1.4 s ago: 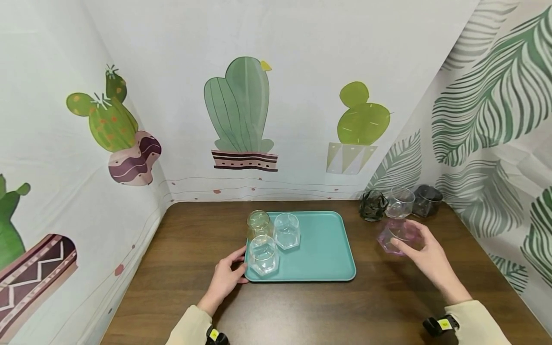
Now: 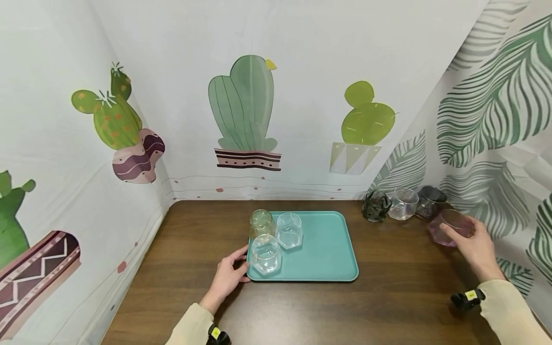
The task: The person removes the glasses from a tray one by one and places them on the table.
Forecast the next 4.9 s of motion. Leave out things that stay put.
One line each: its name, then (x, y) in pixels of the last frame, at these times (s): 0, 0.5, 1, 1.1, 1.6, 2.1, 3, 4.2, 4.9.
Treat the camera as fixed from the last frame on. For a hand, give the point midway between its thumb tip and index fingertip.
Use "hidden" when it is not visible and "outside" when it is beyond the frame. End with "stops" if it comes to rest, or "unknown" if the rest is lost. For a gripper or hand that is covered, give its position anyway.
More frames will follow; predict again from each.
right hand: (461, 222) (461, 222) (458, 221) (457, 221) (459, 225) (463, 232) (426, 234) (368, 233) (341, 235)

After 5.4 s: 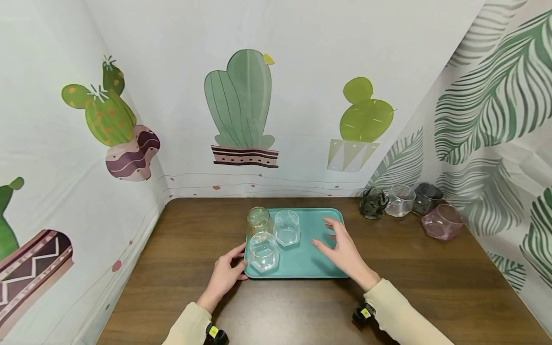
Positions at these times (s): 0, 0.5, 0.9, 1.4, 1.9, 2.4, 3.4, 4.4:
clear faceted glass: (286, 228) (286, 228) (287, 228) (287, 228) (290, 229) (297, 234) (330, 240) (382, 234)
right hand: (319, 230) (302, 227) (293, 227) (288, 225) (290, 226) (298, 231) (332, 237) (387, 230)

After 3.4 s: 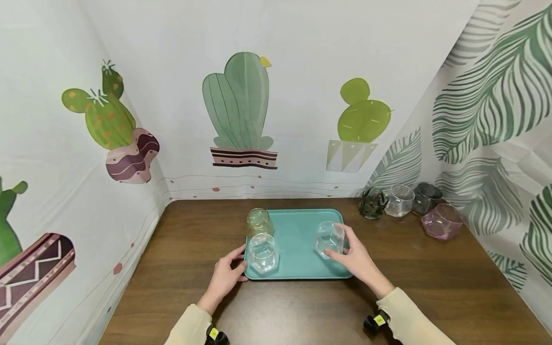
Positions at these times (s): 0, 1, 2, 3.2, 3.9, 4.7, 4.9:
clear faceted glass: (329, 241) (381, 234) (409, 227) (413, 225) stops
right hand: (331, 237) (387, 231) (417, 226) (421, 227) (425, 227) (426, 227) (416, 225)

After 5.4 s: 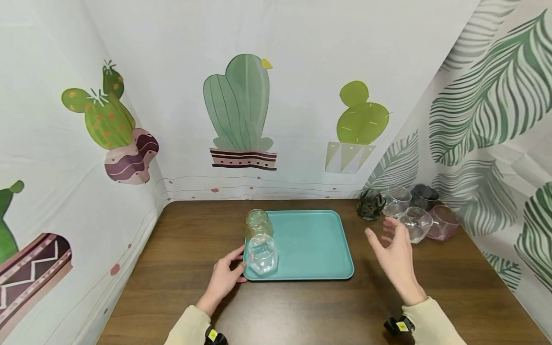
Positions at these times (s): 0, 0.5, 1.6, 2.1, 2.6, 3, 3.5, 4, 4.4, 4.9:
clear faceted glass: (262, 254) (262, 254) (262, 253) (262, 254) (269, 256) (277, 257) (294, 256) (316, 252) (335, 246) (359, 236)
right hand: (380, 225) (343, 229) (266, 250) (264, 249) (269, 252) (278, 254) (295, 253) (320, 248) (341, 243) (366, 234)

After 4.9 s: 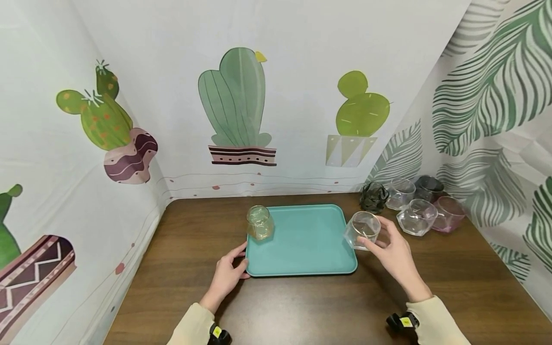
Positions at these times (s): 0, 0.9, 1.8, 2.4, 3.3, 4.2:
clear faceted glass: (361, 231) (385, 220) stops
right hand: (368, 229) (396, 218) (395, 218) (397, 218) (398, 218) (323, 221)

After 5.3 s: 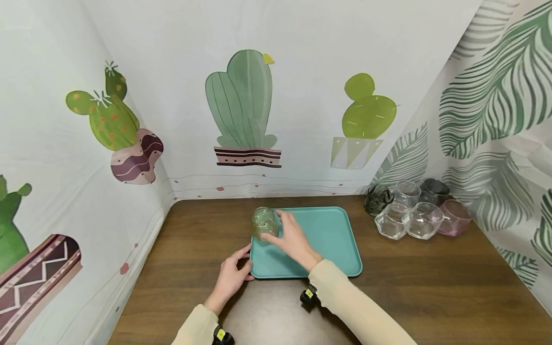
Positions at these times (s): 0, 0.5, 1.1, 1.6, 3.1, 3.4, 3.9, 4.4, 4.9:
amber glass: (265, 224) (265, 223) (267, 225) (281, 233) (346, 243) (365, 243) (391, 249) (409, 249) (410, 249)
right hand: (269, 222) (264, 221) (267, 222) (279, 229) (348, 239) (368, 238) (395, 245) (415, 246) (417, 246)

